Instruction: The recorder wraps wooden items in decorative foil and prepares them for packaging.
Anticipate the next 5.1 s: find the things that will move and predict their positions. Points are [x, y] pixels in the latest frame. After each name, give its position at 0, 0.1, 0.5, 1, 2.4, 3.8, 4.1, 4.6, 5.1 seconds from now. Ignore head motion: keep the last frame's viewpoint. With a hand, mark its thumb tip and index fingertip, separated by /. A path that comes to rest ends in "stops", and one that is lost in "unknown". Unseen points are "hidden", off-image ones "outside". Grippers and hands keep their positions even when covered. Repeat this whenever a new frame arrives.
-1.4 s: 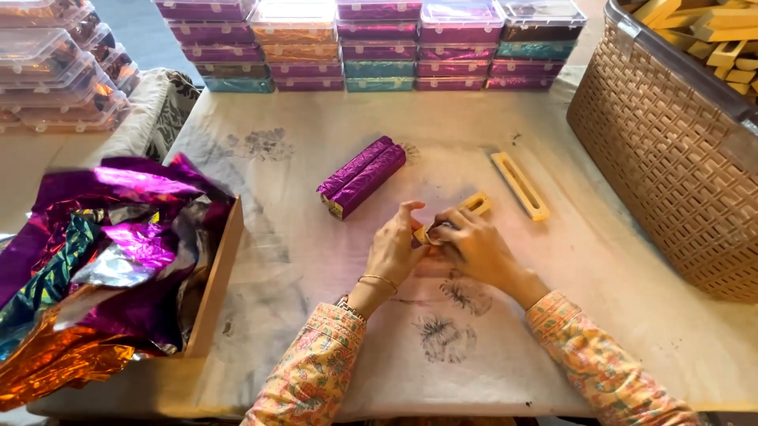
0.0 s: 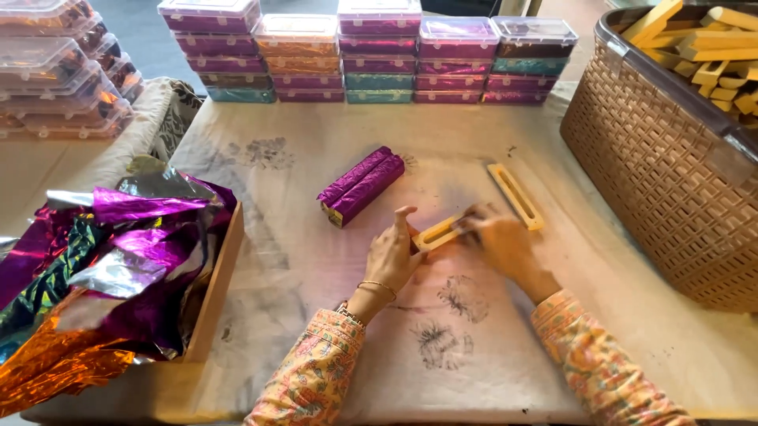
small pale pink cloth: [464, 228] [432, 245] [474, 216] [436, 243] [461, 229] [458, 243] [429, 265] [431, 248] [452, 238]
left hand: [426, 253]/[411, 209] [426, 255]/[412, 210] [428, 253]/[412, 211] [424, 243]/[416, 235] [425, 252]/[416, 214] [418, 254]/[414, 216] [415, 251]/[411, 213] [418, 254]/[412, 217] [421, 254]/[415, 232]
right hand: [465, 234]/[459, 226] [446, 249]/[437, 238] [477, 220]/[473, 213] [443, 248]/[434, 229] [463, 235]/[456, 224] [453, 237]/[445, 223] [429, 260]/[419, 238] [443, 257]/[437, 249] [456, 243]/[451, 236]

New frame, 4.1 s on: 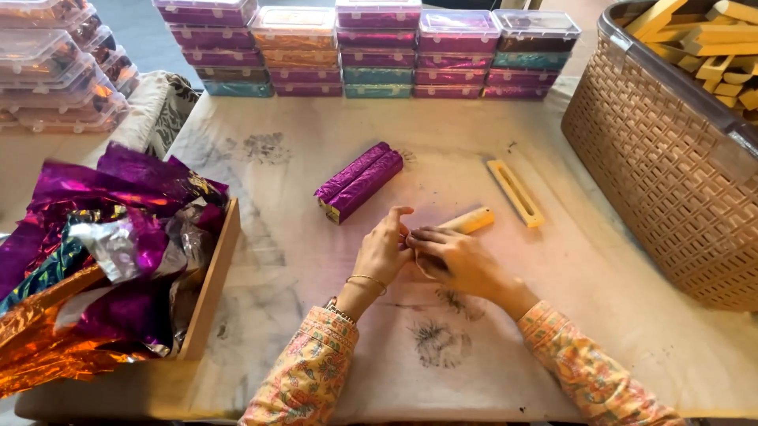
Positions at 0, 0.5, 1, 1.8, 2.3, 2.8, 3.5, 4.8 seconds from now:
slotted yellow wooden piece: [455, 228] [455, 230] [442, 219] [437, 221] [443, 231] [446, 230] [454, 221] [446, 223]
slotted yellow wooden piece: [514, 193] [514, 193] [514, 193] [514, 193] [514, 193] [514, 193] [513, 193] [451, 227]
small pale pink cloth: [426, 263] [429, 246] [449, 235] [476, 202] [458, 220] [465, 220] [603, 200] [603, 200]
left hand: [413, 248]/[409, 211] [416, 252]/[410, 215] [419, 252]/[413, 230] [414, 252]/[405, 226] [408, 248]/[405, 221] [412, 249]/[408, 224] [418, 232]/[416, 221] [424, 239]/[415, 222]
right hand: [427, 258]/[417, 235] [441, 255]/[435, 247] [454, 241]/[449, 234] [479, 223]/[463, 205] [457, 234]/[445, 216] [461, 228]/[459, 219] [523, 196]/[534, 179] [469, 231]/[464, 206]

